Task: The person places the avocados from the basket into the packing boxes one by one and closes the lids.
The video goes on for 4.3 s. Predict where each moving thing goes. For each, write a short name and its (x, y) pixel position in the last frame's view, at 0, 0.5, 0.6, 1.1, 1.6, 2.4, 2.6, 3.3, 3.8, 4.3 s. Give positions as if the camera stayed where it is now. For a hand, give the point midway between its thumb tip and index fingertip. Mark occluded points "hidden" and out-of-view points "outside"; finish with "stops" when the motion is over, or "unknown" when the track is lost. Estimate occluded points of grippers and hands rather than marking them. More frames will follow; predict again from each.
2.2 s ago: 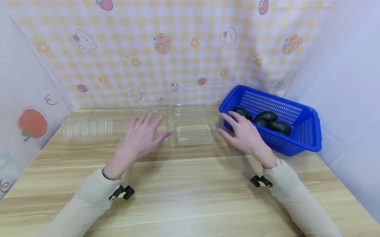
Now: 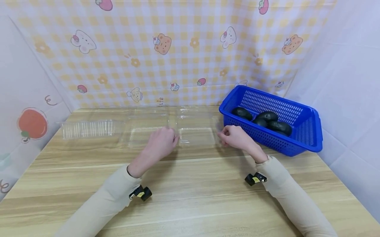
clear plastic clamshell box: (197, 128) (198, 131) (199, 132) (200, 135) (199, 141) (196, 147) stops
left hand: (172, 141) (172, 144) (173, 145) (174, 147) (174, 148) (169, 152) stops
right hand: (218, 137) (221, 142) (221, 142) (223, 148) (224, 155) (225, 160) (227, 154) (249, 122) (261, 117) (271, 121)

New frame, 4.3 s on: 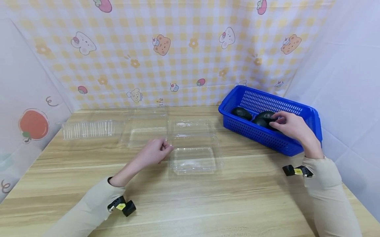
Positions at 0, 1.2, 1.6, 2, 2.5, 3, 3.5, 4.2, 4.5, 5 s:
dark green avocado: hidden (277, 123) (277, 124) (276, 121) (274, 112) (263, 111) (244, 119) (215, 134) (200, 143) (186, 151)
right hand: (270, 121) (282, 132) (280, 129) (276, 119) (273, 110) (265, 108) (244, 116) (213, 131) (197, 139) (183, 150)

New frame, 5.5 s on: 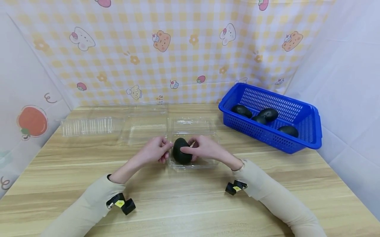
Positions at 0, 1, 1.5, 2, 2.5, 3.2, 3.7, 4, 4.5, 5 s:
dark green avocado: (288, 132) (288, 132) (288, 132) (288, 132) (288, 132) (288, 132) (288, 132) (288, 132) (282, 123) (276, 109)
right hand: (182, 149) (211, 121) (238, 108) (265, 103) (279, 112) (282, 128) (282, 132) (281, 134) (278, 120) (272, 105)

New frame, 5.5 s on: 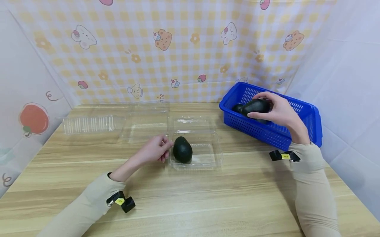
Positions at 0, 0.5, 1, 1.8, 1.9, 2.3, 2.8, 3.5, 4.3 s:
dark green avocado: (256, 109) (229, 122) (212, 141) (206, 152) stops
right hand: (251, 107) (224, 123) (205, 143) (199, 155) (199, 155) (201, 143) (213, 128) (215, 134) (220, 137)

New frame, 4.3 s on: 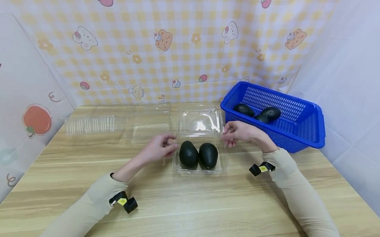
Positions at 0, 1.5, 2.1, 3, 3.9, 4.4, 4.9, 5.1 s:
clear plastic clamshell box: (200, 141) (200, 141) (198, 144) (196, 148) (197, 149) (196, 145) (198, 142) (197, 142)
left hand: (175, 144) (174, 141) (171, 140) (168, 135) (168, 151) (170, 146) (171, 146) (171, 150)
right hand: (222, 137) (221, 134) (218, 132) (219, 132) (222, 146) (222, 146) (224, 150) (226, 154)

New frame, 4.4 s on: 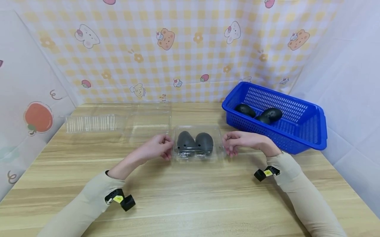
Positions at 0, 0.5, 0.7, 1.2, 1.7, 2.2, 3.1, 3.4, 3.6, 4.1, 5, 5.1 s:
clear plastic clamshell box: (197, 145) (199, 142) (199, 142) (196, 140) (195, 138) (196, 137) (200, 128) (202, 125) (202, 122) (200, 117) (198, 107) (198, 107)
left hand: (171, 145) (172, 146) (172, 150) (172, 154) (171, 152) (171, 152) (181, 140) (186, 135) (186, 130) (187, 123) (183, 112) (183, 112)
right hand: (223, 147) (225, 150) (227, 154) (223, 151) (221, 147) (221, 146) (222, 137) (223, 132) (223, 129) (220, 122) (215, 113) (216, 113)

